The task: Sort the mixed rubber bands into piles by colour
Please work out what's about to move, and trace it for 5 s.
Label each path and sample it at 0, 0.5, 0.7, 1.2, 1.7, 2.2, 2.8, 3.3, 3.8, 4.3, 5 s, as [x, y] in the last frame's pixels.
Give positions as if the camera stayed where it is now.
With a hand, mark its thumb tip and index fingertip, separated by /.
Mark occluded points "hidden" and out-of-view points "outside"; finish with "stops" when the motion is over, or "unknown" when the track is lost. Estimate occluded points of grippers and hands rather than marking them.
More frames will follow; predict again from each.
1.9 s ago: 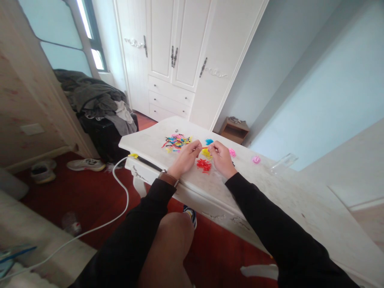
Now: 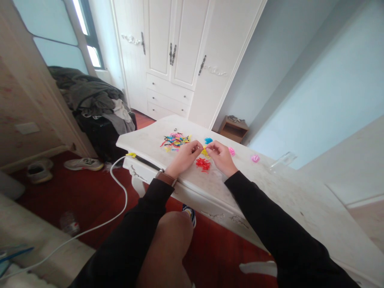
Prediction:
red rubber band: [205, 147] [204, 147] [205, 147] [205, 146] [205, 146] [205, 147] [214, 142] [205, 147] [205, 147] [205, 156] hidden
left hand: [202, 149]/[202, 152] [202, 149]/[202, 152] [202, 149]/[200, 153] [202, 148]/[200, 153] [202, 147]/[199, 154] [201, 147]/[199, 153] [198, 147]/[197, 152] [201, 147]/[200, 152] [201, 148]/[200, 153] [193, 151]/[202, 147] [199, 152]/[203, 142]
right hand: [207, 149]/[207, 151] [207, 148]/[208, 151] [207, 148]/[209, 151] [206, 147]/[208, 151] [207, 147]/[208, 152] [207, 149]/[208, 153] [226, 138]/[226, 142] [207, 148]/[209, 151] [207, 148]/[208, 151] [207, 156]/[208, 157] [203, 151]/[202, 151]

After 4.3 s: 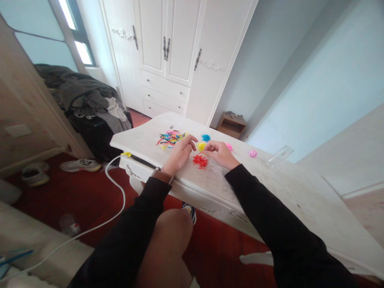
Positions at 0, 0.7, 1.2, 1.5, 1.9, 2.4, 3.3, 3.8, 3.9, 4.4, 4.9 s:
black rubber band: hidden [200, 145] [199, 147] [200, 144] [201, 143] [201, 143] [202, 145] [201, 146] [202, 145] [202, 144] [210, 140]
left hand: [190, 148]/[198, 144] [195, 149]/[199, 139] [200, 150]/[201, 142] [197, 148]/[198, 146] [198, 146]/[197, 147] [198, 146]/[198, 147] [197, 150]/[195, 144] [197, 151]/[198, 147] [199, 150]/[199, 148] [199, 149]/[198, 150] [194, 151]/[195, 153]
right hand: [204, 152]/[205, 153] [199, 148]/[199, 148] [200, 147]/[199, 150] [202, 145]/[201, 148] [203, 144]/[203, 148] [204, 144]/[203, 147] [211, 142]/[212, 144] [205, 145]/[206, 148] [204, 146]/[205, 148] [205, 145]/[206, 148] [223, 134]/[224, 137]

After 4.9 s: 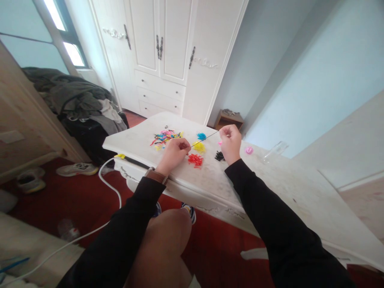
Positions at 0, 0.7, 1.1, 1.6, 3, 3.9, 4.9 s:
black rubber band: [205, 138] [217, 141] [222, 150] hidden hidden hidden hidden
left hand: [189, 150]/[189, 152] [189, 146]/[191, 148] [189, 147]/[191, 149] [189, 147]/[190, 149] [159, 138]/[161, 140] [164, 140]/[165, 140] [163, 138]/[165, 137]
right hand: [218, 132]/[218, 135] [220, 141]/[221, 143] [224, 150]/[228, 153] [220, 145]/[222, 148] [204, 153]/[204, 156] [204, 155]/[204, 158] [203, 156]/[203, 159]

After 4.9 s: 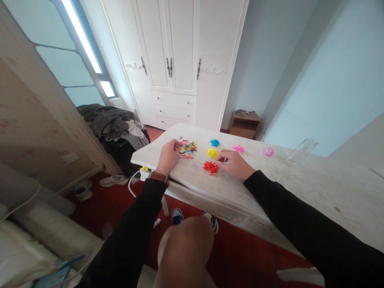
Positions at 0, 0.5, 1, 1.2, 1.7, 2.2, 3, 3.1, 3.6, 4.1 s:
yellow rubber band: hidden hidden [211, 152] [211, 153] [209, 152] [212, 154] [214, 155] [214, 155] [227, 145] [219, 149]
left hand: [179, 148]/[181, 146] [179, 146]/[182, 148] [207, 152]/[210, 154] [208, 155]/[211, 156] [205, 154]/[207, 152] [207, 154]/[210, 155] [212, 155]/[211, 158] [210, 155]/[210, 158] [202, 155]/[203, 156] [204, 154]/[207, 154]
right hand: [219, 163]/[219, 166] [218, 163]/[218, 165] [215, 159]/[214, 160] [214, 160]/[214, 161] [217, 157]/[217, 160] [216, 156]/[216, 160] [215, 156]/[216, 160] [215, 156]/[216, 161] [232, 144]/[233, 150] [222, 149]/[222, 153]

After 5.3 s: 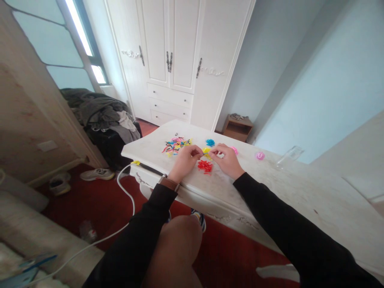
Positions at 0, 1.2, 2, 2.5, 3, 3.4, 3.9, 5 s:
blue rubber band: [206, 154] [214, 138] hidden hidden hidden hidden hidden hidden
black rubber band: hidden [203, 152] [204, 154] [206, 154] [217, 147] [238, 156] [233, 157] hidden
left hand: [201, 156]/[202, 156] [200, 154]/[200, 153] [203, 156]/[202, 155] [202, 156]/[203, 158] [202, 156]/[202, 158] [201, 157]/[202, 159] [201, 157]/[202, 159] [172, 141]/[176, 141]
right hand: [211, 152]/[211, 156] [214, 138]/[215, 140] [207, 154]/[207, 158] [211, 151]/[212, 155] [223, 146]/[223, 150] [238, 156]/[239, 157] [235, 157]/[235, 159] [233, 152]/[234, 156]

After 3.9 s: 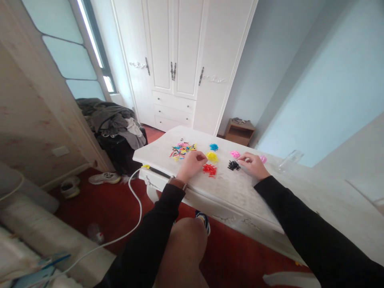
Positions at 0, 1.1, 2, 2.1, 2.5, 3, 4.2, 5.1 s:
left hand: [206, 161]/[207, 163] [178, 146]/[181, 146] [178, 144]/[180, 143] [178, 144]/[180, 143] [177, 144]/[179, 142] [177, 143]/[179, 142] [176, 141]/[177, 142] [170, 149]/[167, 150]
right hand: [238, 160]/[238, 162] [236, 156]/[237, 159] [241, 153]/[239, 153] [243, 152]/[240, 149] [241, 151]/[245, 137] [238, 152]/[241, 138] [235, 152]/[235, 140] [237, 152]/[236, 144]

